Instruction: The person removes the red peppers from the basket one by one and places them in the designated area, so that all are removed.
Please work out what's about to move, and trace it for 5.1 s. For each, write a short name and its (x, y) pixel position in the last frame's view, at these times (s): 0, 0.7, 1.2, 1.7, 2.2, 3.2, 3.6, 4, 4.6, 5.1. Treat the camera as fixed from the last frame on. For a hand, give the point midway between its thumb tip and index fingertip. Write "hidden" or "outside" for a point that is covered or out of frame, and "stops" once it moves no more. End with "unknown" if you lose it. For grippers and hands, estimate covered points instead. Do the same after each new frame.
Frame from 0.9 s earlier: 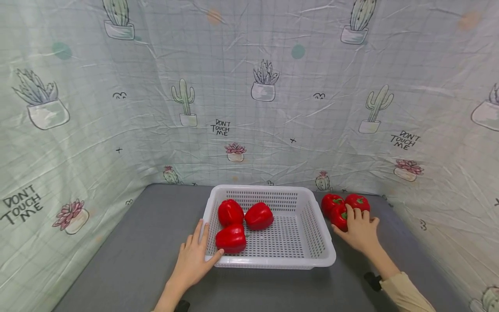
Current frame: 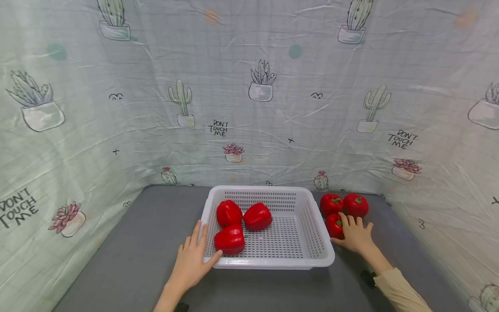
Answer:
right hand: (336, 228) (339, 224) (340, 223) (333, 217) (319, 214) (280, 195) (263, 197) (253, 200) (249, 206) (249, 212)

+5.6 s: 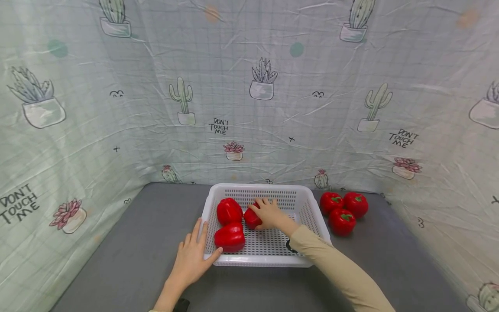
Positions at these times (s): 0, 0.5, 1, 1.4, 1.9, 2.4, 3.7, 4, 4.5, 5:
red bell pepper: (257, 216) (257, 218) (257, 220) (257, 221) (260, 220) (262, 216) (278, 210) (286, 213) (300, 216) (312, 216)
right hand: (250, 218) (251, 221) (250, 223) (254, 225) (254, 222) (257, 218) (275, 218) (283, 220) (297, 221) (311, 219)

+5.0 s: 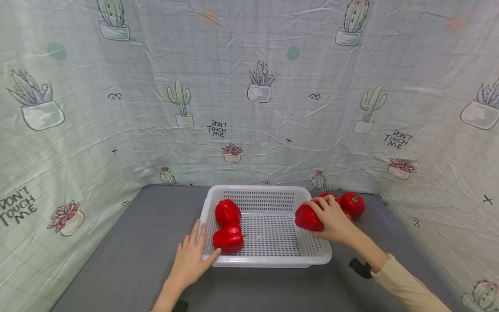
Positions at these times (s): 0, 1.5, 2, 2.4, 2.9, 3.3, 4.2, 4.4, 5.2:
red bell pepper: (310, 217) (369, 218) (382, 221) (381, 221) (373, 224) (368, 225) (363, 225) stops
right hand: (308, 220) (366, 216) (381, 219) (381, 221) (371, 225) (367, 226) (362, 225) stops

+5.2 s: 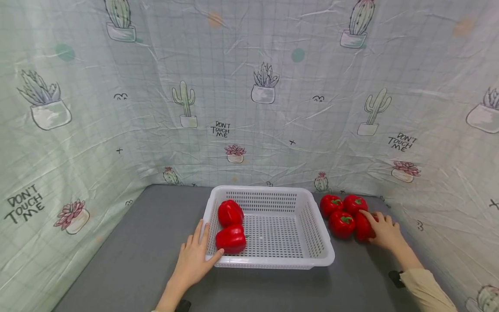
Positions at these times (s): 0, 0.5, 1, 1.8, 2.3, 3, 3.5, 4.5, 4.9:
right hand: (363, 226) (365, 226) (342, 218) (299, 215) (270, 214) (243, 221) (236, 232) (235, 244) (236, 242)

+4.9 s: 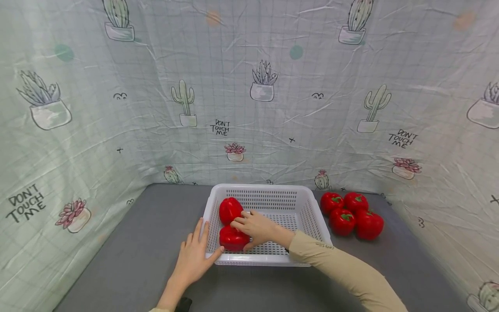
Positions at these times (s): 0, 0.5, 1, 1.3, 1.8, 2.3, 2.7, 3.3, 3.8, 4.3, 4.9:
red bell pepper: (235, 237) (241, 238) (245, 236) (248, 234) (255, 229) (262, 224) (268, 220) (285, 220) (299, 219) (323, 219) (345, 226)
right hand: (236, 240) (241, 240) (244, 240) (245, 240) (250, 236) (254, 231) (261, 224) (276, 224) (292, 222) (317, 216) (341, 224)

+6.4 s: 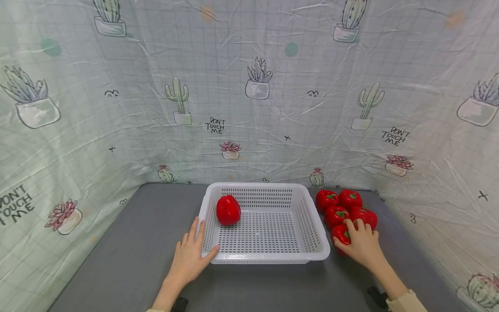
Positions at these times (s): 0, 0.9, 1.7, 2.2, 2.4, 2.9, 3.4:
right hand: (341, 233) (342, 242) (340, 238) (339, 236) (338, 233) (329, 229) (317, 225)

